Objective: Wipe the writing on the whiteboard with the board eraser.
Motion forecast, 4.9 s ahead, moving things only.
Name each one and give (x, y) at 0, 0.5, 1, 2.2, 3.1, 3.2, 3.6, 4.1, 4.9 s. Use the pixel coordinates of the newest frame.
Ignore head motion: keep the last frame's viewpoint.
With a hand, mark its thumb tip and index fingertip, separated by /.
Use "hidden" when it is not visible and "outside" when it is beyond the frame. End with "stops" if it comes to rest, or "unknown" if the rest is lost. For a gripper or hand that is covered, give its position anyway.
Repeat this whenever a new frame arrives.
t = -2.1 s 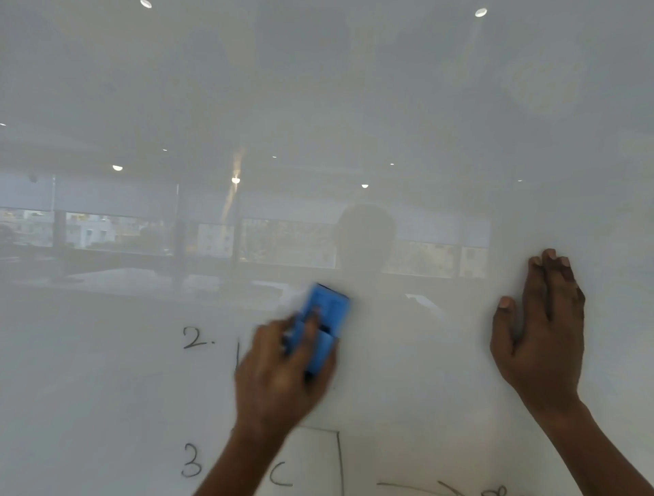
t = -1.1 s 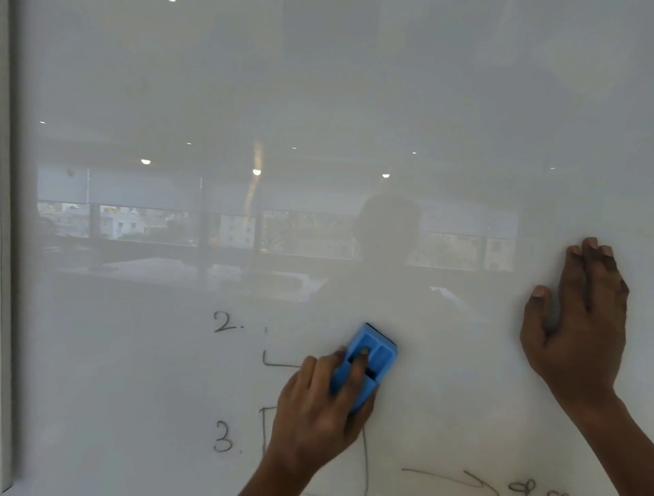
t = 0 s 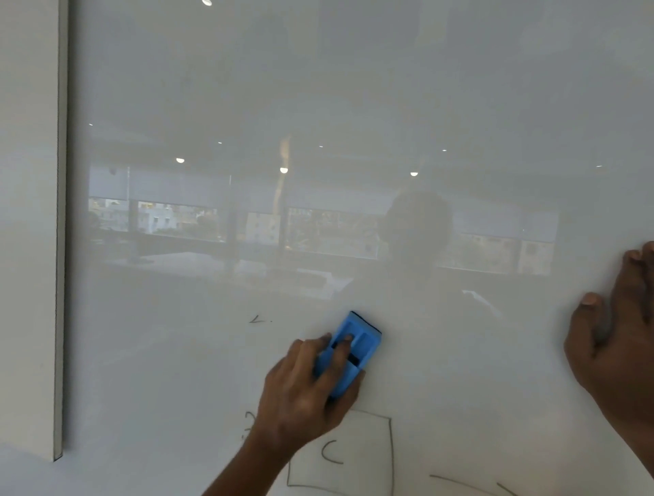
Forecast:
blue board eraser: (348, 353) (257, 311) (237, 320) (336, 349) (337, 348) (337, 348) (335, 349) (335, 347) (301, 369)
left hand: (345, 367)/(332, 332) (278, 321)/(250, 301) (264, 328)/(238, 307) (355, 360)/(329, 332) (352, 371)/(326, 332) (352, 370)/(327, 333) (353, 371)/(326, 332) (350, 361)/(325, 329) (309, 387)/(284, 357)
right hand: (594, 299)/(636, 255) (595, 299)/(636, 256) (597, 296)/(639, 257) (601, 296)/(644, 258) (445, 367)/(468, 330) (480, 359)/(506, 322) (548, 358)/(590, 320) (548, 354)/(593, 316) (551, 354)/(599, 320)

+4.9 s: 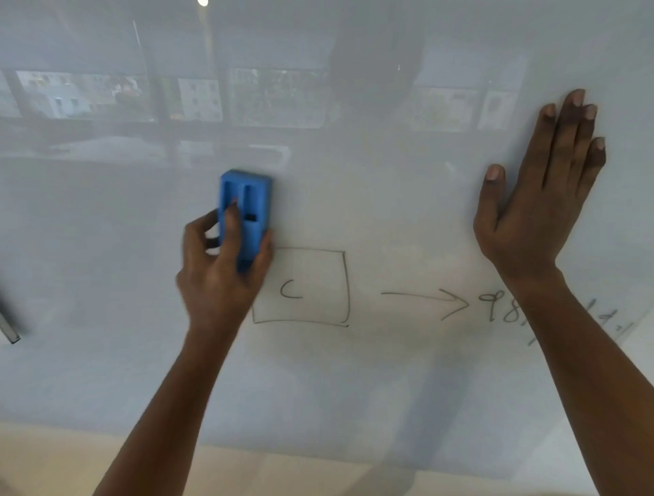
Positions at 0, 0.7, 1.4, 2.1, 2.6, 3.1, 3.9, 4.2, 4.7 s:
blue board eraser: (244, 218) (259, 289) (203, 297) (235, 209) (288, 288) (336, 343) (345, 334) (333, 153) (388, 342)
left hand: (257, 234)/(221, 207) (251, 301)/(225, 277) (216, 312)/(197, 289) (239, 229)/(233, 203) (279, 293)/(296, 281) (329, 343)/(350, 332) (342, 331)/(357, 319) (332, 162)/(313, 130) (383, 339)/(402, 330)
right hand: (511, 160)/(572, 112) (509, 166)/(564, 115) (506, 171)/(553, 123) (509, 166)/(563, 116) (512, 164)/(569, 113) (510, 163)/(569, 111) (508, 164)/(565, 111) stops

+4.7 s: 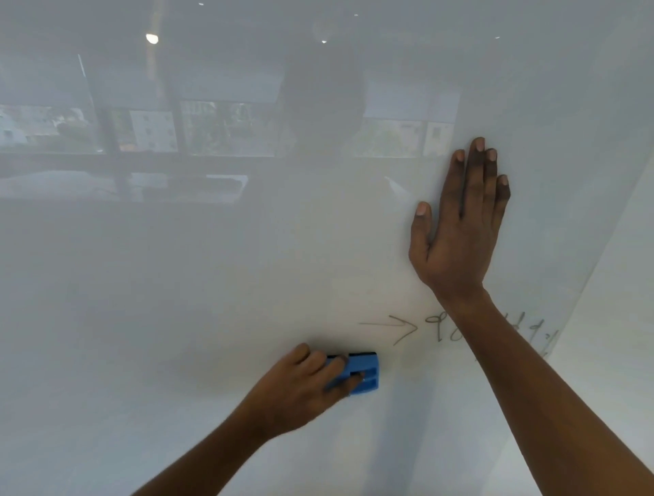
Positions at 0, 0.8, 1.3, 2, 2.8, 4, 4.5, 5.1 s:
blue board eraser: (345, 373) (382, 366) (361, 239) (370, 319) (389, 227) (361, 303) (479, 301) (531, 324)
left hand: (341, 371)/(358, 359) (375, 374)/(400, 362) (353, 249)/(359, 225) (372, 334)/(365, 305) (418, 227)/(379, 224) (313, 239)/(298, 199) stops
right hand: (434, 199)/(473, 154) (449, 194)/(472, 151) (452, 195)/(472, 152) (445, 199)/(468, 154) (370, 289)/(420, 245) (356, 314)/(391, 294) (448, 304)/(486, 306) (509, 319)/(534, 333)

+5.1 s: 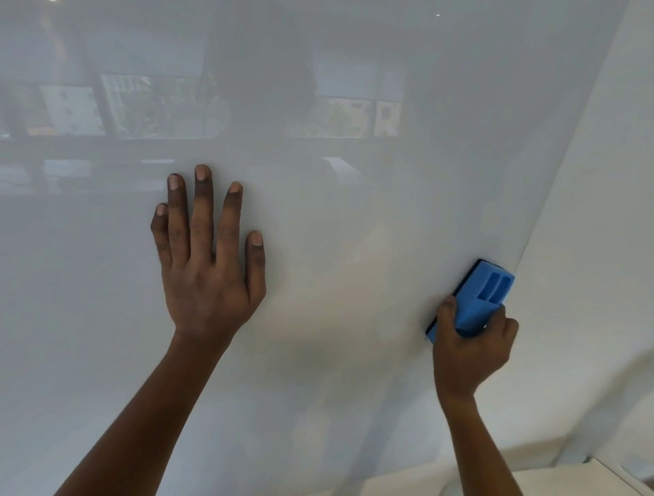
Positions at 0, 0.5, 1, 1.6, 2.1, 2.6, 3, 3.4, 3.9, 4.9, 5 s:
blue board eraser: (475, 299) (423, 321) (390, 325) (491, 346) (484, 247) (485, 260) (369, 265) (496, 317) (348, 343) (540, 191) (524, 163)
right hand: (454, 296)/(478, 307) (410, 326)/(449, 318) (367, 336)/(405, 318) (494, 335)/(482, 354) (466, 254)/(490, 265) (474, 250)/(484, 266) (360, 277)/(400, 255) (487, 309)/(490, 327) (362, 348)/(387, 317) (513, 188)/(555, 200) (501, 166)/(557, 174)

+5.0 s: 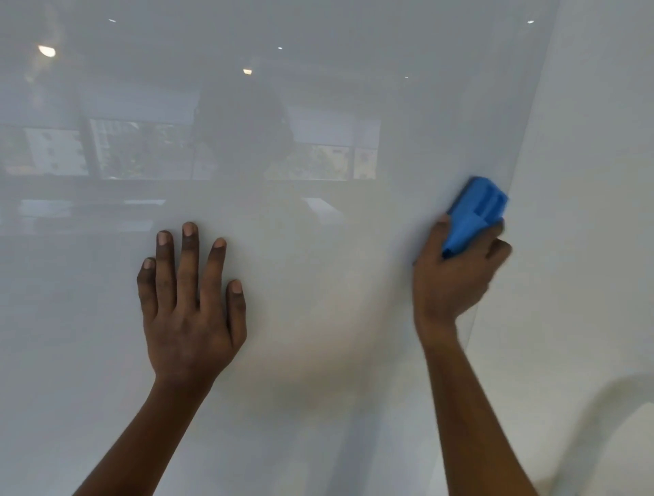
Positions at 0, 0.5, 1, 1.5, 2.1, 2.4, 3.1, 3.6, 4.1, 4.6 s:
blue board eraser: (470, 218) (447, 248) (302, 166) (433, 193) (450, 186) (472, 65) (453, 189) (268, 307) (353, 317) (297, 358)
left hand: (222, 277)/(201, 238) (224, 278)/(202, 239) (225, 277)/(203, 239) (227, 278)/(205, 237) (157, 193)/(115, 146) (157, 183)/(109, 133) (142, 181)/(108, 128) (139, 182)/(104, 129) (149, 183)/(106, 130) (201, 322)/(201, 303)
right hand: (450, 220)/(498, 227) (433, 249)/(479, 244) (288, 187)/(339, 140) (395, 202)/(450, 195) (432, 185)/(490, 175) (450, 69)/(516, 64) (422, 196)/(479, 192) (269, 325)/(294, 278) (321, 335)/(364, 310) (288, 383)/(322, 334)

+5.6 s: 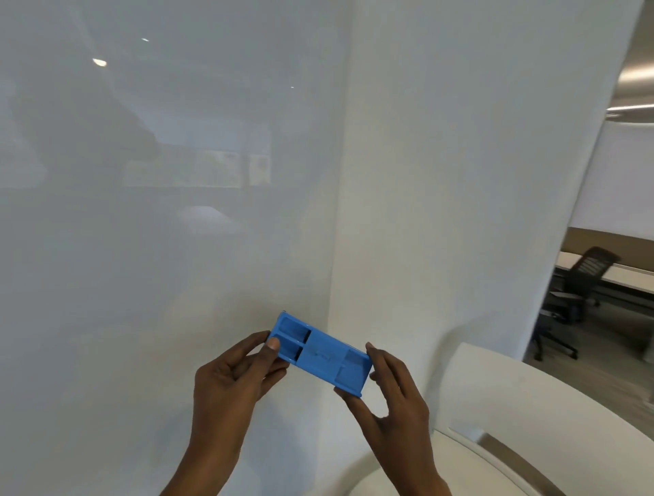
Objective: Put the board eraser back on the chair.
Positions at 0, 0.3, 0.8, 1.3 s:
blue board eraser: (320, 354) (379, 361) (463, 402) (470, 474)
left hand: (272, 343)/(271, 332) (336, 349)/(334, 344) (424, 386)/(419, 384) (432, 466)/(431, 451)
right hand: (343, 388)/(366, 344) (408, 395)/(432, 357) (489, 443)/(509, 409) outside/(512, 487)

